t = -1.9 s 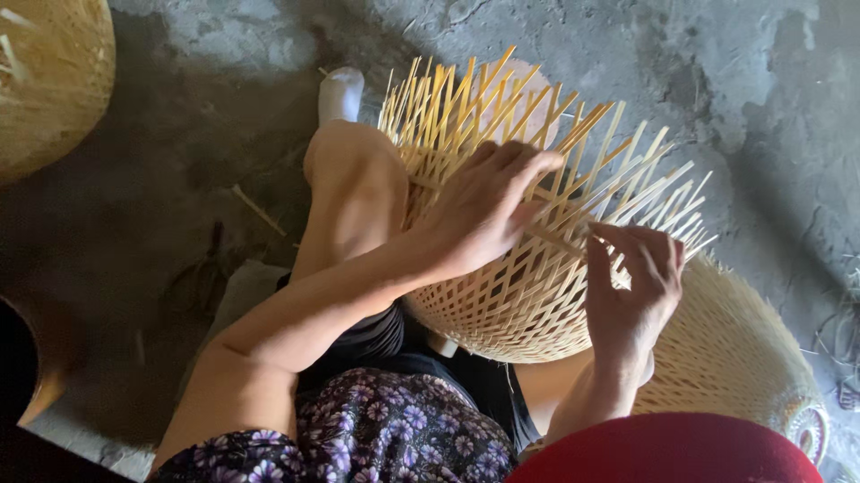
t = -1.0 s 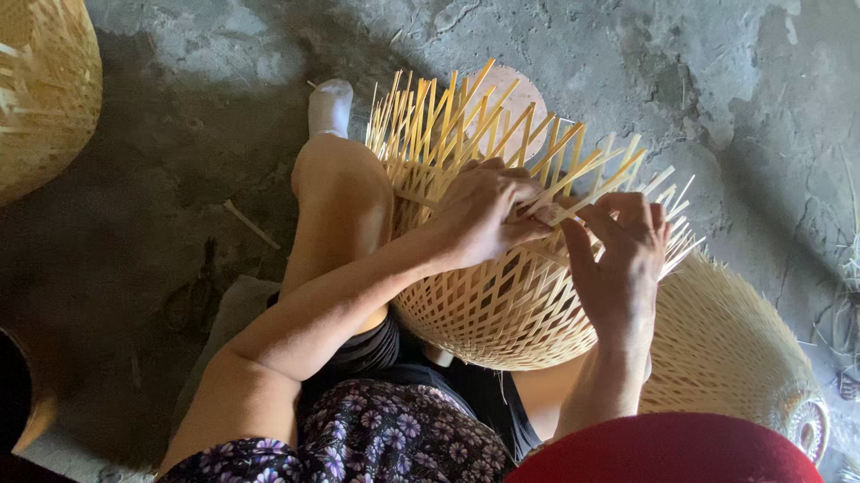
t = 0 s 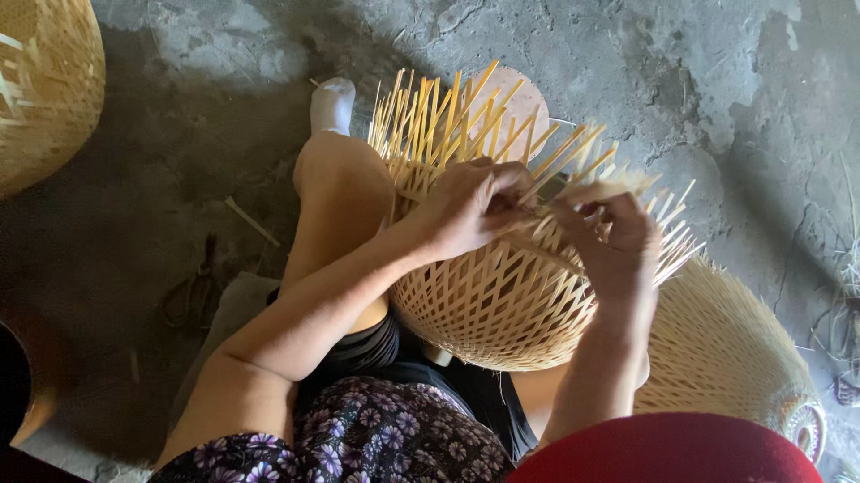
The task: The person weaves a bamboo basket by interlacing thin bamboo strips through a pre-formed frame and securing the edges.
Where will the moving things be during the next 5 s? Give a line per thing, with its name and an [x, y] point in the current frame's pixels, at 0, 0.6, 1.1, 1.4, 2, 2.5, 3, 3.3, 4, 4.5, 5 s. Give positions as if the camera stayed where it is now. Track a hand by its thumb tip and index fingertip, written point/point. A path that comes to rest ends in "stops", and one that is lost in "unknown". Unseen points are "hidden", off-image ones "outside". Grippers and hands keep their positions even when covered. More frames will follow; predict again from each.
left hand: [531, 218]/[521, 204] [516, 204]/[504, 170] [510, 220]/[503, 188] [503, 216]/[495, 198] [490, 212]/[482, 194] [485, 219]/[475, 172] [485, 224]/[480, 147] [489, 212]/[467, 130] [504, 277]/[515, 209] [502, 274]/[514, 205] [509, 284]/[535, 221]
right hand: [544, 207]/[564, 199] [529, 212]/[544, 181] [516, 213]/[527, 194] [527, 206]/[536, 195] [516, 198]/[524, 195] [624, 241]/[647, 234] [635, 284]/[670, 252] [636, 269]/[658, 249] [646, 267]/[657, 249] [642, 266]/[655, 250] [665, 272]/[665, 244]

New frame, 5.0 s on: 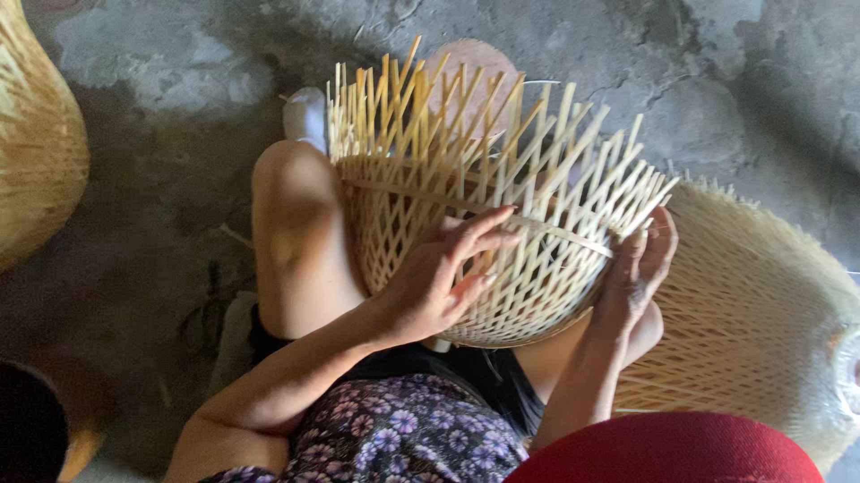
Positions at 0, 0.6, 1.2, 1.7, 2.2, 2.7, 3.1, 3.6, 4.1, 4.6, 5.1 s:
partly woven bamboo basket: [486, 217] [451, 221] [469, 220] [486, 219] [496, 226] [497, 221] [499, 224] [489, 231] [498, 220] [498, 220] [491, 214]
left hand: [491, 274]/[501, 207] [477, 281]/[503, 213] [478, 271]/[508, 219] [494, 277]/[517, 220] [501, 286]/[530, 230] [505, 279]/[531, 227] [503, 272]/[534, 225] [499, 259]/[513, 227] [389, 157]/[352, 112] [344, 144]/[356, 133] [321, 137]/[322, 121]
right hand: [665, 238]/[666, 206] [606, 231]/[628, 210] [623, 236]/[648, 215] [568, 235]/[578, 219] [575, 221]/[583, 216] [579, 177]/[583, 188] [579, 177]/[582, 196] [627, 206]/[652, 200] [641, 249]/[686, 227] [634, 243]/[665, 226] [601, 250]/[592, 231]

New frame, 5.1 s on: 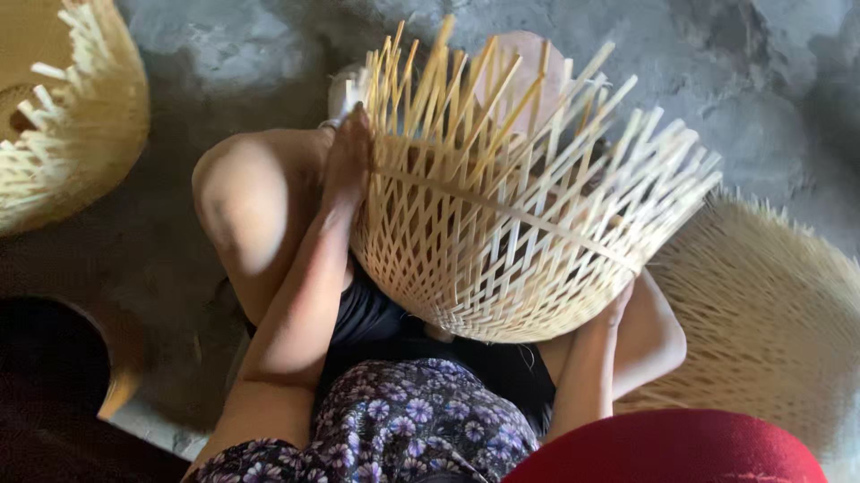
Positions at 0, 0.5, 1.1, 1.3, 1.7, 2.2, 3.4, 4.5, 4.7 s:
partly woven bamboo basket: [511, 208] [503, 219] [503, 218] [504, 218] [504, 211] [505, 218] [501, 219] [488, 224] [486, 226]
left hand: [351, 122]/[353, 109] [397, 122]/[389, 98] [547, 229]/[547, 192] [543, 235]/[542, 214] [548, 235]/[547, 215] [541, 230]/[542, 205] [516, 192]/[503, 179] [475, 222]/[493, 167] [470, 219]/[482, 196]
right hand: [623, 252]/[615, 234] [665, 271]/[659, 259] [577, 223]/[588, 209] [567, 224]/[581, 211] [595, 219]/[610, 204] [582, 221]/[594, 208] [539, 209]/[552, 190] [538, 230]/[564, 190] [521, 213]/[548, 182]

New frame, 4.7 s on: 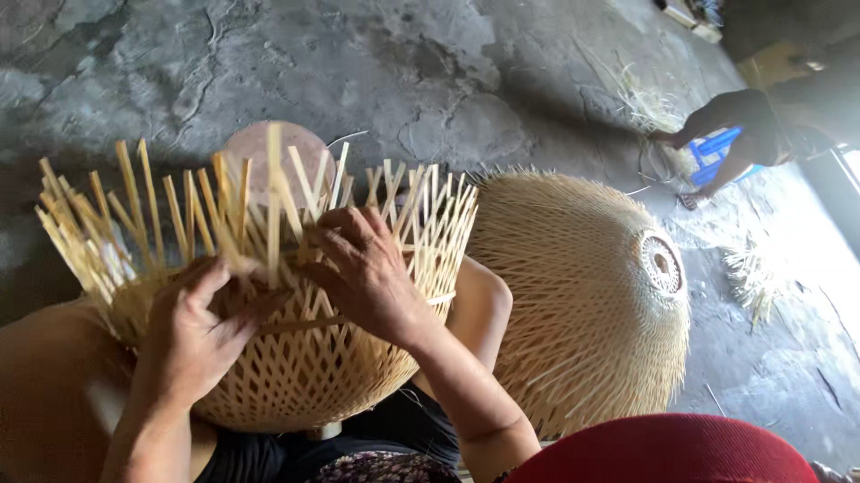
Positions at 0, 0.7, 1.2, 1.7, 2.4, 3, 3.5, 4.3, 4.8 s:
partly woven bamboo basket: [279, 302] [288, 291] [286, 285] [288, 287] [309, 269] [308, 274] [308, 267] [308, 266] [310, 260]
left hand: [266, 301]/[262, 275] [307, 267]/[280, 220] [295, 270]/[275, 262] [298, 282]/[275, 260] [261, 328]/[175, 235] [268, 285]/[176, 222] [325, 356]/[273, 301] [343, 305]/[311, 243] [149, 261]/[69, 243]
right hand: [305, 272]/[306, 236] [334, 256]/[326, 238] [297, 269]/[297, 252] [300, 255]/[304, 234] [454, 264]/[471, 220] [457, 230]/[454, 211] [460, 222]/[454, 208] [456, 226]/[456, 209] [463, 225]/[464, 209]

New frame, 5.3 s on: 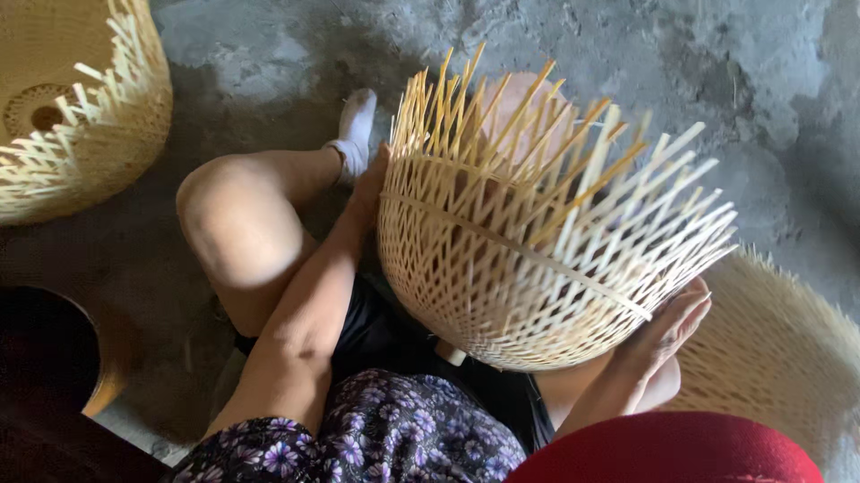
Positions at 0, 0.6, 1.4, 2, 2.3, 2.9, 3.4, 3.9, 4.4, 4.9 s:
partly woven bamboo basket: [533, 235] [516, 229] [528, 237] [527, 236] [525, 238] [522, 239] [526, 237] [520, 244] stops
left hand: [402, 139]/[403, 129] [390, 130]/[379, 98] [576, 253]/[586, 229] [576, 271]/[580, 241] [575, 269]/[581, 250] [565, 248]/[572, 250] [573, 249]/[579, 227] outside [561, 245]/[581, 186] [554, 242]/[540, 220]
right hand: [680, 291]/[688, 273] [647, 284]/[651, 273] [603, 266]/[637, 246] [612, 260]/[624, 246] [591, 250]/[615, 233] [588, 237]/[615, 219] [590, 238]/[608, 229] [582, 231]/[604, 219] [584, 235]/[596, 219] [586, 236]/[601, 225]

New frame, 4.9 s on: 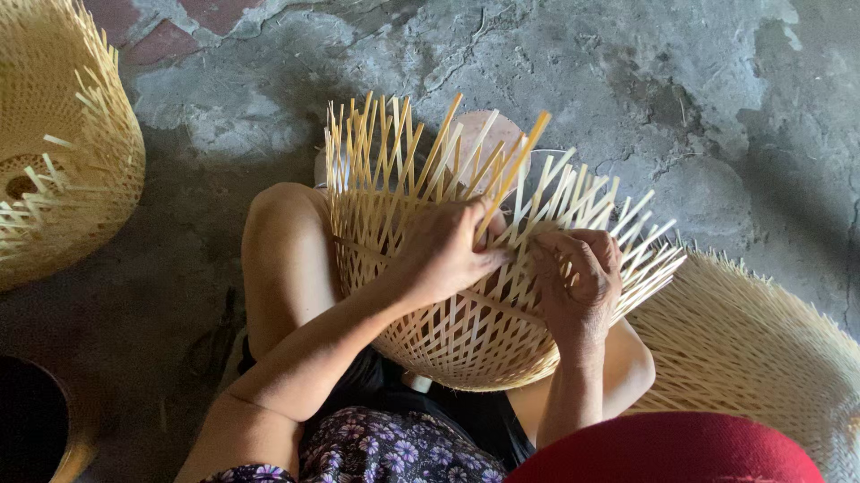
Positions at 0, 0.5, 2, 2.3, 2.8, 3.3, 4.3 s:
left hand: [509, 254]/[493, 235] [511, 260]/[496, 249] [500, 249]/[494, 232] [495, 258]/[491, 251] [480, 259]/[476, 240] [441, 341]/[438, 303] [427, 351]/[428, 318]
right hand: [536, 245]/[547, 233] [536, 248]/[545, 228] [525, 240]/[537, 228] [501, 223]/[506, 209] [521, 237]/[539, 215] [490, 274]/[494, 265] [482, 297]/[486, 275]

